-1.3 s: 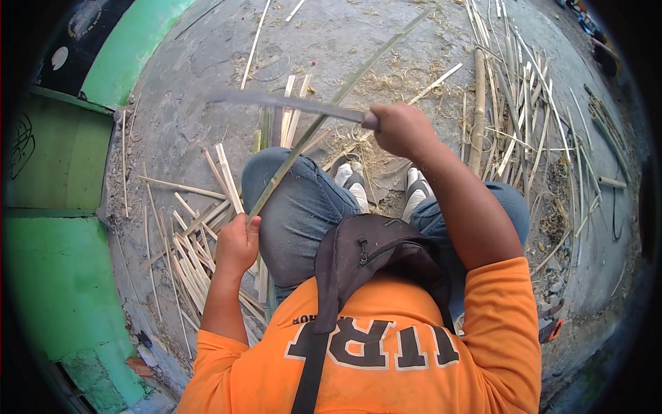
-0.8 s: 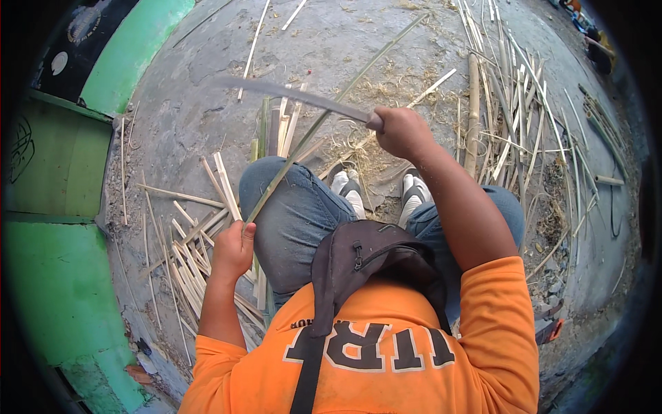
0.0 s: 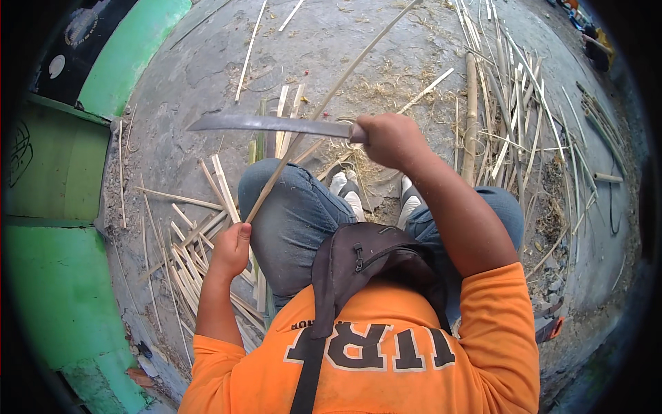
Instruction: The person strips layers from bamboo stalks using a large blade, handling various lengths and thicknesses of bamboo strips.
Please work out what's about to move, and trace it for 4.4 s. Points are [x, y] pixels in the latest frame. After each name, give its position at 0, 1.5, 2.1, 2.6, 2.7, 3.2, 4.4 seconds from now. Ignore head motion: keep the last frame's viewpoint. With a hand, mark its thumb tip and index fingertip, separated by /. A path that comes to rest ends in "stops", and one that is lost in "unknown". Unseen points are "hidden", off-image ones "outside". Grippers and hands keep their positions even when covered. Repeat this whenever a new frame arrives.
machete with wooden handle: [279, 124] [301, 97] [311, 87] [335, 64] [320, 75] [328, 73] [282, 113]
long flat bamboo strip: [319, 111] [320, 97] [318, 98] [322, 98] [315, 98] [320, 99] [292, 126]
left hand: [250, 221]/[249, 235] [247, 220]/[247, 233] [244, 217]/[245, 238] [244, 218]/[246, 240] [243, 219]/[245, 241] [241, 212]/[244, 240] [239, 212]/[244, 243]
right hand: [367, 129]/[369, 129] [378, 125]/[379, 124] [380, 121]/[381, 121] [402, 106]/[401, 105] [393, 113]/[392, 112] [386, 114]/[387, 115] [365, 120]/[371, 122]

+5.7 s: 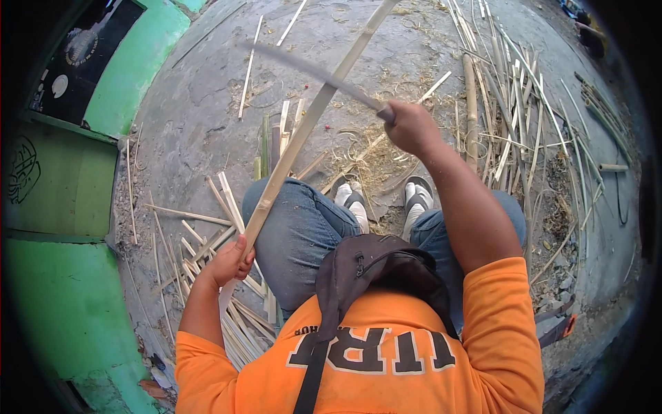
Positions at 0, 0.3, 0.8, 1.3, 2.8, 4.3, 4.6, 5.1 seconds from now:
machete with wooden handle: [321, 75] [290, 122] [379, 9] outside [319, 24] [314, 89] [308, 113] [294, 136]
long flat bamboo strip: [302, 132] [296, 134] [294, 93] [144, 99] [148, 46] [286, 143] [278, 137] [276, 151]
left hand: [242, 230]/[248, 258] [239, 234]/[246, 260] [232, 226]/[244, 252] [150, 143]/[187, 148] [242, 105]/[193, 82] [250, 258]/[237, 262] [246, 255]/[244, 265] [253, 259]/[249, 270]
right hand: [385, 117]/[387, 116] [375, 125]/[374, 124] [386, 91]/[394, 97] [389, 69]/[407, 51] [351, 129]/[373, 112] [383, 124]/[370, 82] [378, 136]/[378, 117] [369, 165]/[371, 158]

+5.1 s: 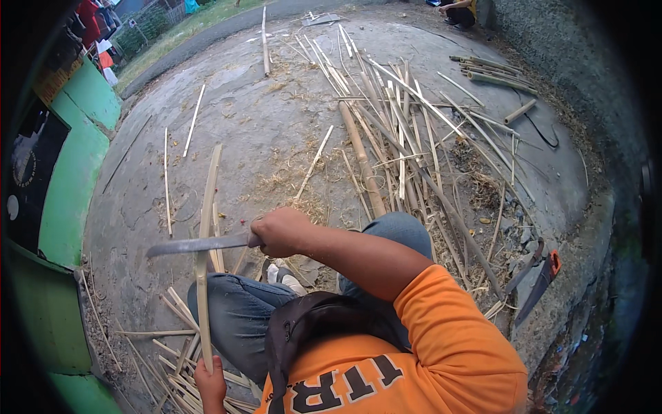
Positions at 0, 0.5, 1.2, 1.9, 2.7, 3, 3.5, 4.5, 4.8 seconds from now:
machete with wooden handle: [205, 244] [206, 249] [216, 203] [202, 231] [202, 244] stops
long flat bamboo strip: [202, 259] [213, 250] [219, 250] [214, 248] [213, 240] stops
left hand: [216, 352]/[218, 362] [217, 337]/[212, 350] stops
right hand: [269, 246]/[269, 239] [271, 252]/[268, 245] [272, 221]/[273, 218] [268, 236]/[267, 234] [272, 243]/[268, 235] stops

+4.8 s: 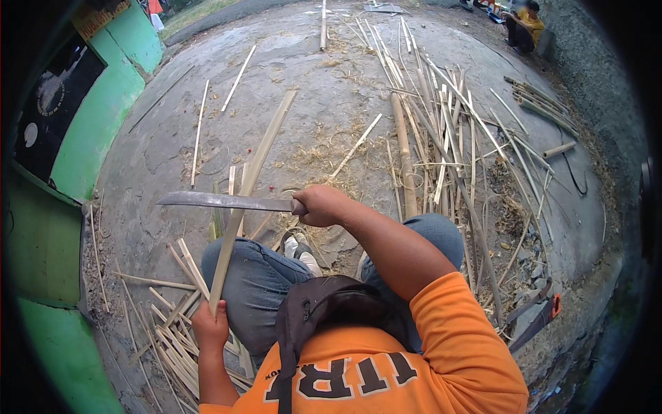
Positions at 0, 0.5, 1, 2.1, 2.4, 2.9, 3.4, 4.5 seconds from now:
machete with wooden handle: [233, 202] [231, 203] hidden [231, 211] [236, 217] [260, 114] [244, 158] [236, 215]
long flat bamboo strip: [244, 197] [243, 198] [242, 199] [251, 201] [250, 194] [248, 189] [255, 197] [246, 242]

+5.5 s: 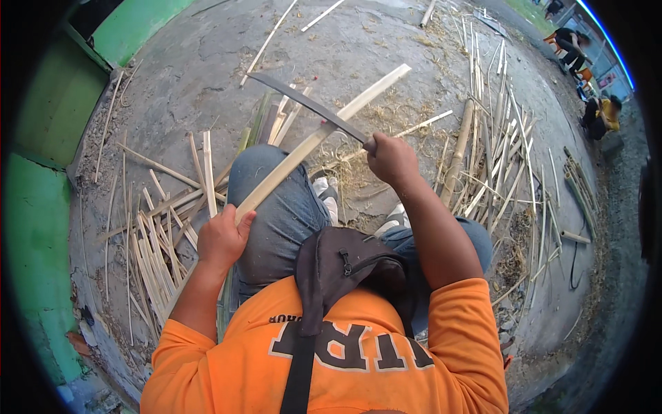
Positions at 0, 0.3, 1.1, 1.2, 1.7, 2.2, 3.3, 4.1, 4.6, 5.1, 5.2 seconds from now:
machete with wooden handle: [314, 107] [293, 123] [289, 125] [289, 128] [298, 118] [305, 109] [281, 131] [272, 136] [282, 130] [314, 100] [310, 97]
left hand: [253, 212]/[233, 221] [254, 212]/[233, 222] [254, 212]/[234, 223] [253, 213]/[232, 224] [249, 216]/[232, 222] [241, 214]/[230, 223] stops
right hand: [366, 145]/[372, 147] [360, 151]/[367, 153] [362, 151]/[368, 149] [364, 150]/[370, 148] [372, 150]/[378, 145] [366, 144]/[372, 143] [355, 156]/[360, 156] [346, 157]/[352, 158] [351, 157]/[357, 157] [367, 144]/[373, 145] [364, 145]/[369, 146]

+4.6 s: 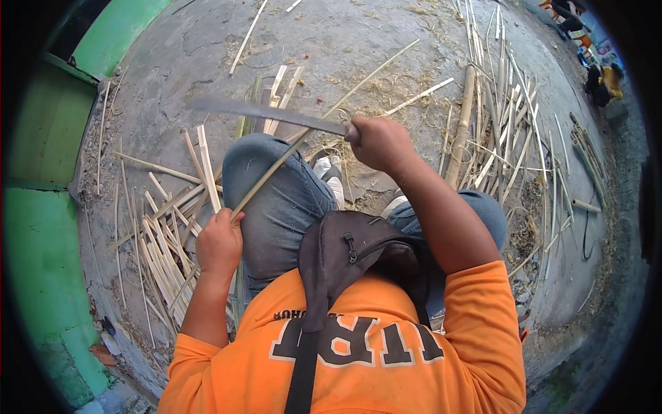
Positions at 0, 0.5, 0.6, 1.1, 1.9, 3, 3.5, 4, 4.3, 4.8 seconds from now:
machete with wooden handle: [275, 114] [307, 79] [302, 76] [282, 95] [282, 94] [294, 85] [325, 66] [294, 94] [321, 65] [354, 58]
long flat bamboo strip: [294, 146] [293, 145] [295, 142] [293, 141] [299, 128] [306, 128] [301, 137] stops
right hand: [352, 135]/[358, 135] [368, 119]/[374, 121] [364, 121]/[370, 121] [360, 122]/[364, 123] [356, 128]/[359, 127] [372, 118]/[375, 119] [385, 111]/[388, 113] [377, 110]/[383, 115] [385, 110]/[389, 111] [410, 104]/[410, 103]

